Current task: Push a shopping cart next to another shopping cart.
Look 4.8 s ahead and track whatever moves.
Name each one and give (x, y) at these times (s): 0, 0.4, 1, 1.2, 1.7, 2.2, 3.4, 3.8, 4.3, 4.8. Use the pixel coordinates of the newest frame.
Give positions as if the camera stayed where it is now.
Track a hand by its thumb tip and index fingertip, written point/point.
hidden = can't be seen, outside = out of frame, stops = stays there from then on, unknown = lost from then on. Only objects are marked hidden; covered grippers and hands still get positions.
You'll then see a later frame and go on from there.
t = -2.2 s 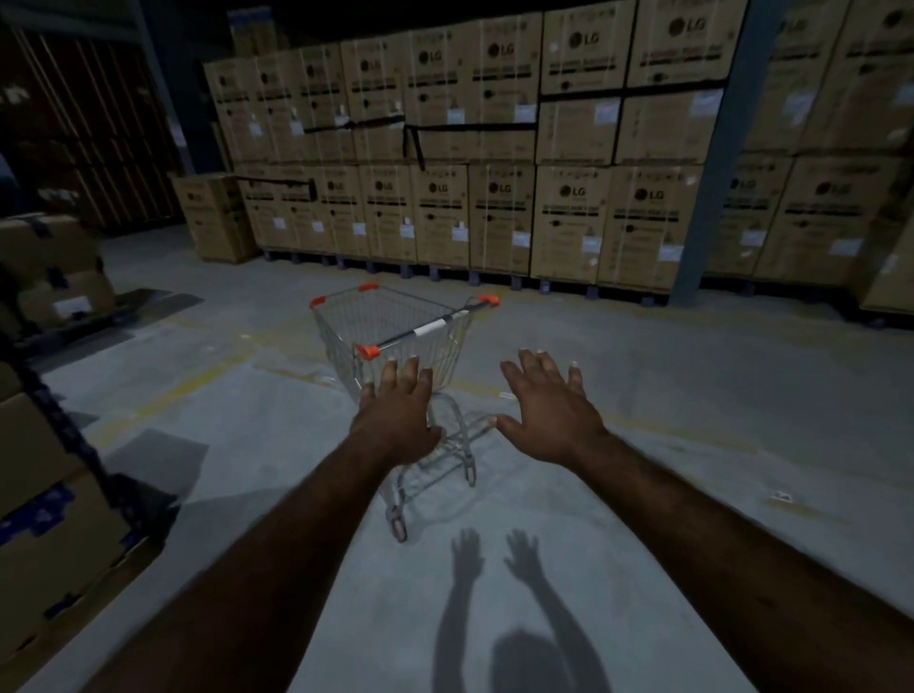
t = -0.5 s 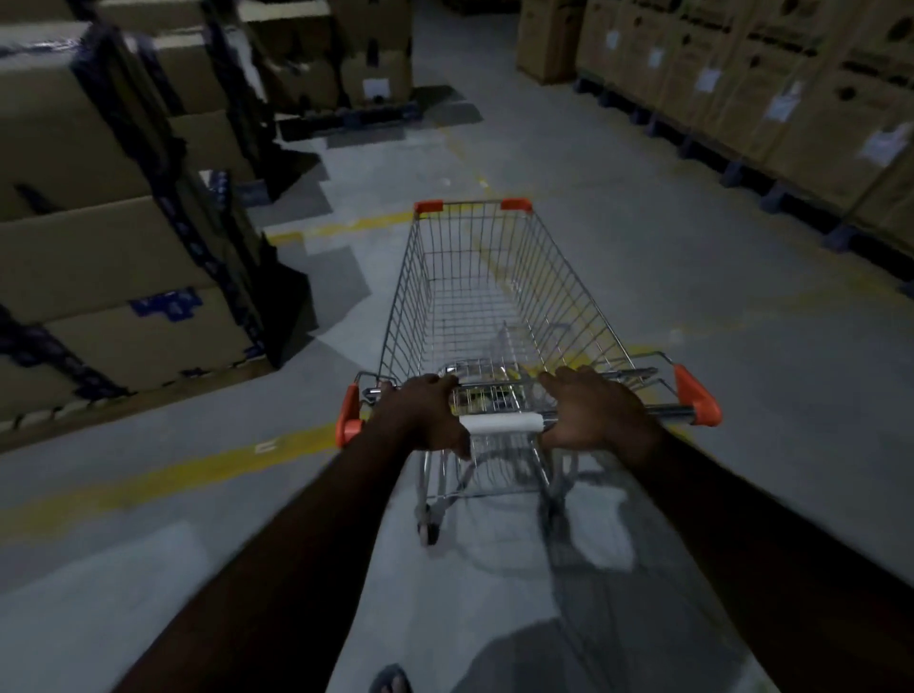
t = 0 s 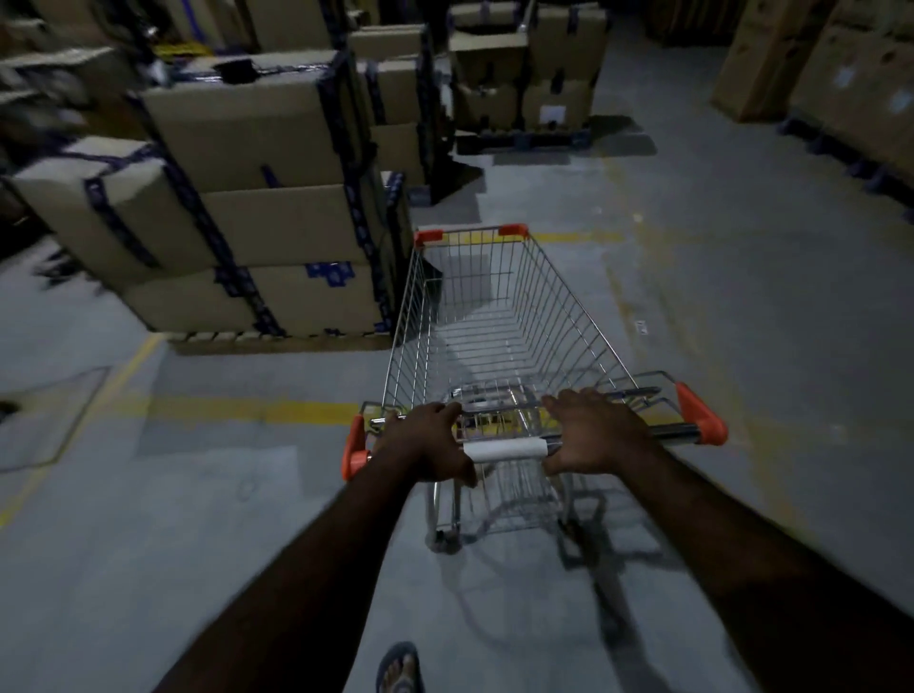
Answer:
wire shopping cart with red corners: (493, 360) (380, 382) (206, 426) (163, 430) (56, 444) outside outside outside outside outside
left hand: (477, 479)/(462, 408) (387, 519)/(347, 440) (155, 514)/(137, 509) (98, 518)/(80, 516) outside outside outside outside outside outside
right hand: (538, 473)/(542, 396) (428, 499)/(424, 417) (191, 518)/(228, 456) (136, 520)/(181, 460) (21, 500)/(69, 452) outside outside outside outside outside

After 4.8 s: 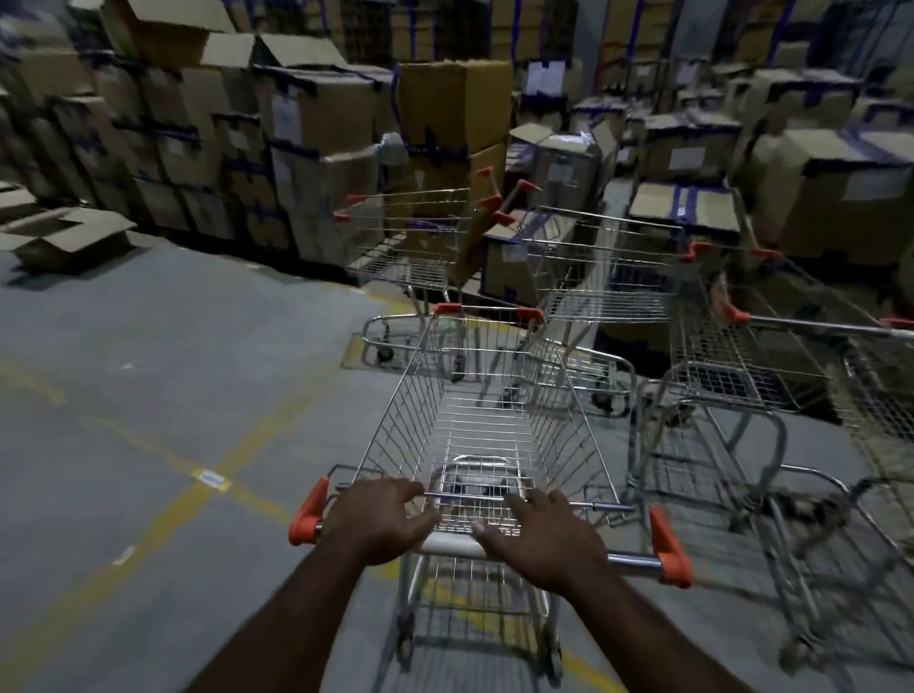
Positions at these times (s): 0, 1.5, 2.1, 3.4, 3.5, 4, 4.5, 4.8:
wire shopping cart with red corners: (483, 439) (491, 333) (492, 319) (465, 309) (466, 306) (616, 399) stops
left hand: (443, 506)/(426, 481) (399, 268)/(392, 252) (424, 252)/(414, 248) (423, 261)/(421, 261) (429, 267)/(430, 260) (545, 269)/(558, 248) (709, 258)/(725, 249) (852, 293)/(882, 279)
right hand: (475, 524)/(506, 488) (503, 306)/(507, 305) (472, 282)/(470, 286) (469, 268)/(483, 286) (480, 278)/(488, 288) (550, 268)/(570, 258) (710, 253)/(750, 235) (847, 283)/(913, 266)

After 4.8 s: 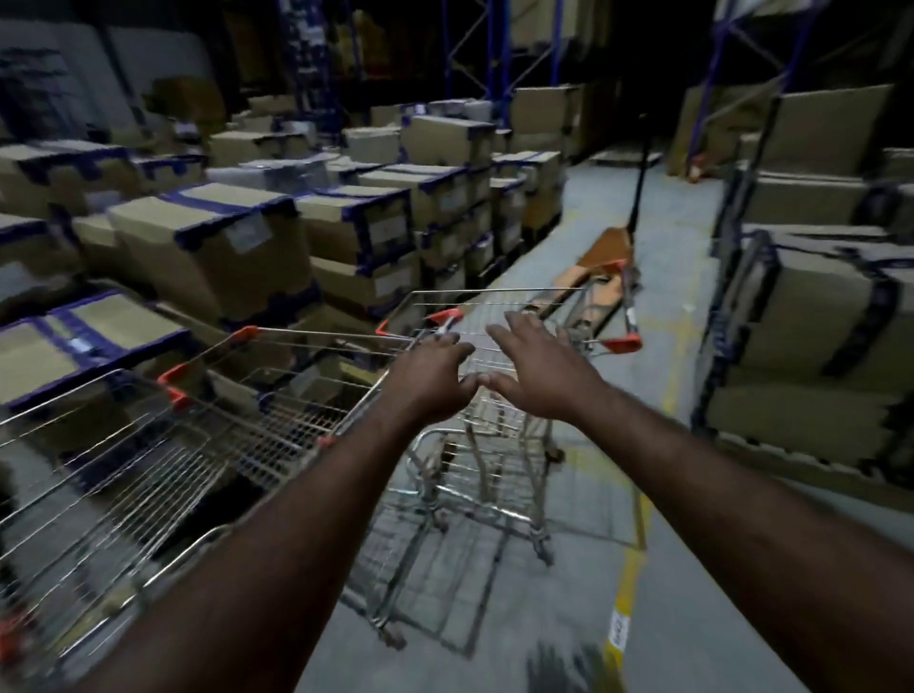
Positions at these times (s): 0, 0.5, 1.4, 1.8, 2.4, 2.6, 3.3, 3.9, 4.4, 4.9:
wire shopping cart missing one red corner: (500, 357) (500, 357) (528, 334) (505, 333) (445, 309) (433, 302) (420, 309) (465, 321) (490, 325) (506, 332)
left hand: (483, 373)/(472, 342) (610, 310)/(601, 308) (633, 332)/(622, 314) (567, 337)/(558, 334) (501, 293)/(470, 299) (478, 291)/(456, 297) (485, 289)/(466, 301) (553, 300)/(528, 314) (584, 311)/(558, 324) (611, 318)/(585, 333)
right hand: (479, 371)/(490, 320) (607, 304)/(609, 279) (635, 316)/(624, 315) (602, 311)/(584, 302) (526, 286)/(516, 270) (501, 272)/(493, 271) (497, 278)/(497, 283) (562, 287)/(554, 290) (605, 281)/(600, 293) (626, 295)/(621, 300)

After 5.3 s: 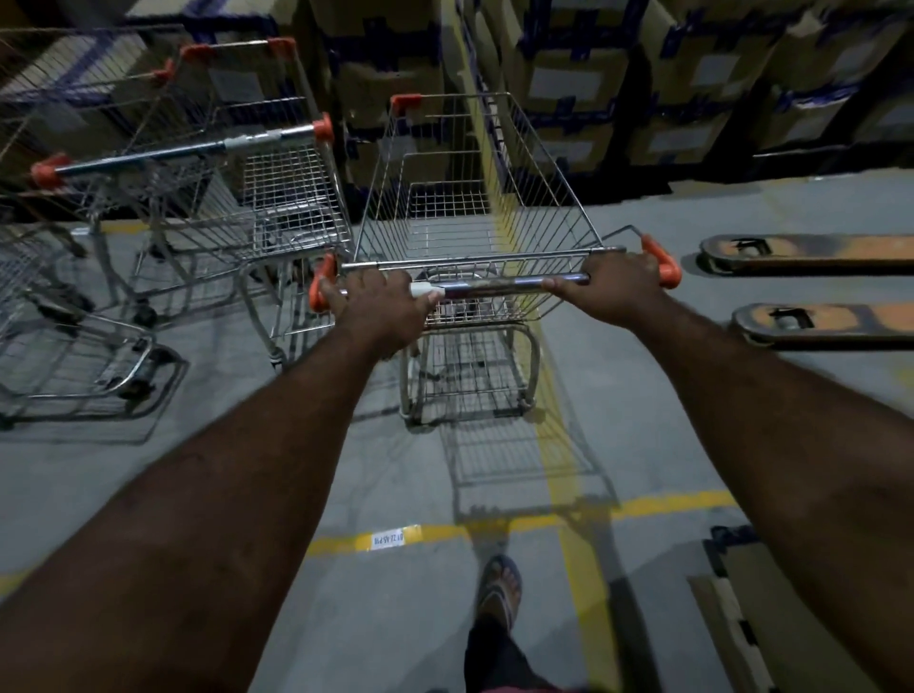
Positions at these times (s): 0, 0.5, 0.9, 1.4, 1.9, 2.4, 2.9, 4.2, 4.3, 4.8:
wire shopping cart missing one red corner: (460, 226) (466, 245) (471, 266) (468, 280) (471, 304) (477, 320) (480, 322) (533, 334) stops
left hand: (439, 292)/(402, 283) (444, 349)/(406, 336) (458, 417)/(416, 396) (469, 469)/(421, 438) (471, 549)/(423, 505) (471, 604)/(419, 547) (465, 609)/(417, 549) (63, 465)/(45, 411) (35, 421)/(16, 373) (37, 227)/(20, 216)
right hand: (540, 282)/(590, 295) (556, 337)/(603, 342) (585, 407)/(632, 403) (606, 454)/(654, 443) (618, 531)/(676, 525) (632, 589)/(696, 582) (631, 598)/(688, 585) (75, 438)/(159, 330) (64, 389)/(135, 295) (124, 179)/(166, 138)

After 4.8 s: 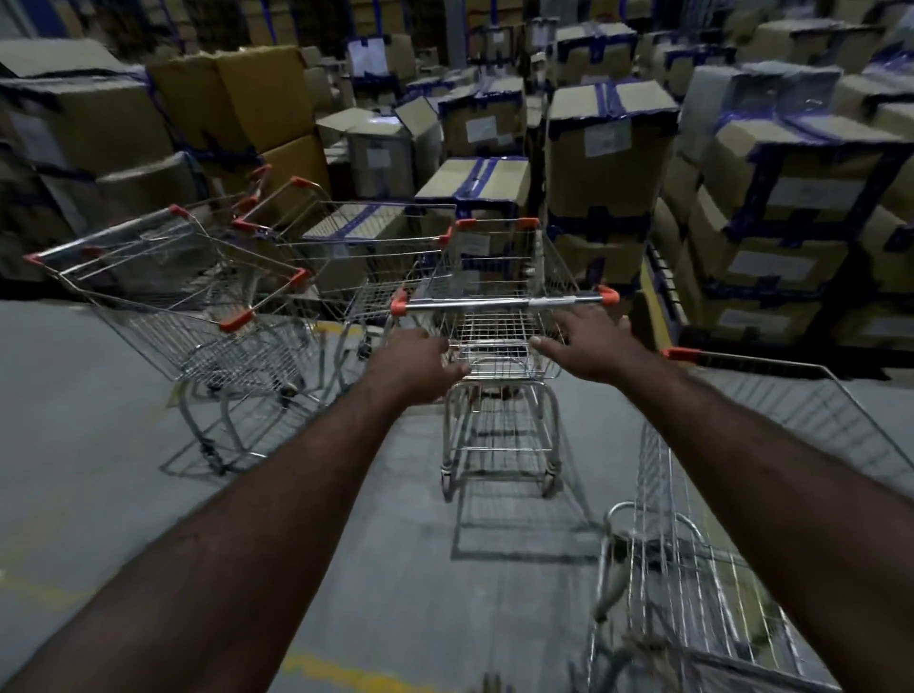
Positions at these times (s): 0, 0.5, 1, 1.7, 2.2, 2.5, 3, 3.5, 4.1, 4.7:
wire shopping cart with red corners: (496, 307) (493, 291) (500, 295) (532, 284) (507, 309) (499, 329) (508, 360) (495, 388) (478, 422) (454, 448)
left hand: (469, 364)/(442, 350) (469, 300)/(452, 288) (458, 308)/(460, 290) (460, 284)/(477, 266) (434, 326)/(452, 302) (416, 355)/(437, 328) (407, 397)/(435, 363) (379, 448)/(411, 406) (329, 506)/(345, 470) outside/(572, 613)
right hand: (530, 338)/(549, 308) (505, 290)/(523, 278) (499, 280)/(531, 288) (516, 264)/(542, 287) (497, 301)/(526, 321) (489, 330)/(520, 353) (492, 377)/(532, 390) (532, 452)/(575, 471) (567, 595)/(583, 541) outside/(672, 655)

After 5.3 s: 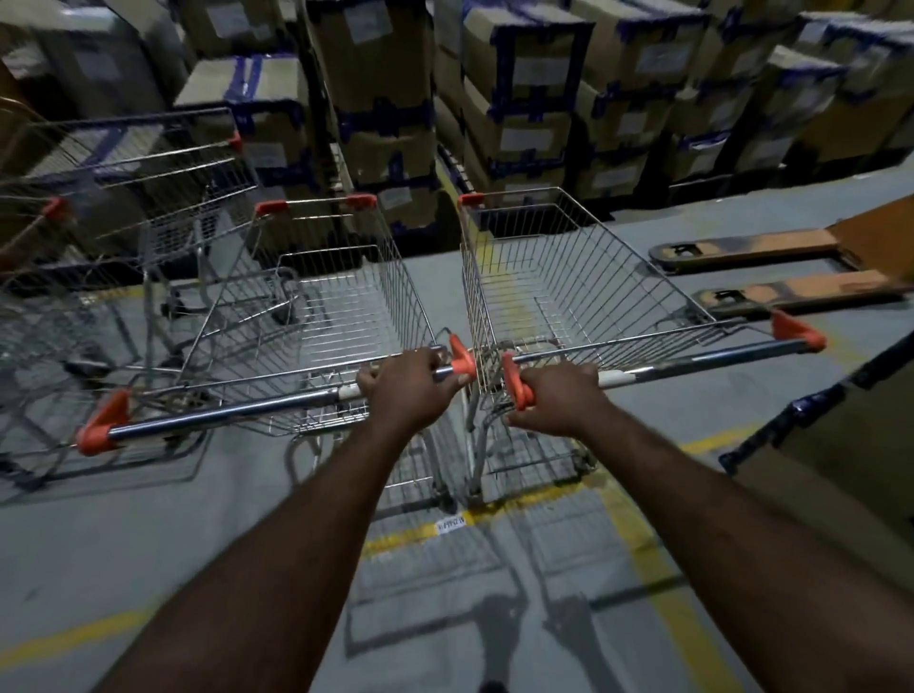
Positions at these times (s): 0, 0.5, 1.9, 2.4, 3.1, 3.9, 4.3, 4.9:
wire shopping cart with red corners: (326, 329) (350, 328) (361, 329) (354, 330) (353, 335) (348, 341) (370, 336) (370, 336)
left hand: (467, 369)/(443, 368) (491, 394)/(467, 397) (347, 435)/(310, 371) (263, 452)/(251, 433) (177, 463)/(186, 450) (211, 480)/(188, 430) (165, 463)/(173, 417) outside
right hand: (504, 419)/(523, 400) (499, 418)/(514, 392) (464, 426)/(475, 349) (493, 416)/(485, 366) (501, 391)/(481, 361) (432, 427)/(436, 371) (170, 485)/(183, 433) outside

